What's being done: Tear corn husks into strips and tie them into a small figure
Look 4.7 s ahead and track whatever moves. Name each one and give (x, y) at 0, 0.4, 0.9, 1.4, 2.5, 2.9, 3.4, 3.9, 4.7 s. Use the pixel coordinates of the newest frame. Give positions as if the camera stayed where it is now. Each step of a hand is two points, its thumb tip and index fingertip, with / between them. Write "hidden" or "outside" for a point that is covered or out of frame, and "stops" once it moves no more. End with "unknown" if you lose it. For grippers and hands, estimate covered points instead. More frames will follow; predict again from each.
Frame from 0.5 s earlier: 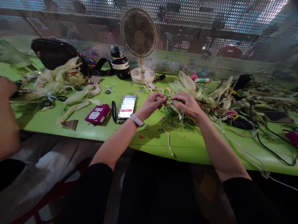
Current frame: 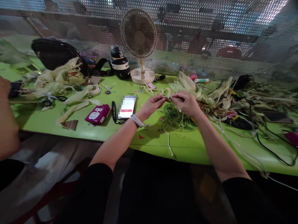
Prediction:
pale corn husk strip: (169, 99) (170, 99) (171, 92) (172, 92) (175, 91) (178, 91) (178, 89) (175, 91) (171, 113)
left hand: (169, 99)/(168, 102) (172, 106)/(171, 108) (172, 100)/(167, 103) (167, 96)/(164, 99) (171, 102)/(169, 105) (168, 100)/(165, 104) (173, 100)/(169, 102) (168, 100)/(169, 102) (175, 107)/(167, 113)
right hand: (171, 99)/(169, 99) (167, 98)/(170, 104) (172, 90)/(172, 97) (166, 94)/(169, 98) (171, 92)/(174, 100) (174, 91)/(176, 97) (175, 91)/(176, 97) (172, 92)/(173, 98) (169, 95)/(168, 95)

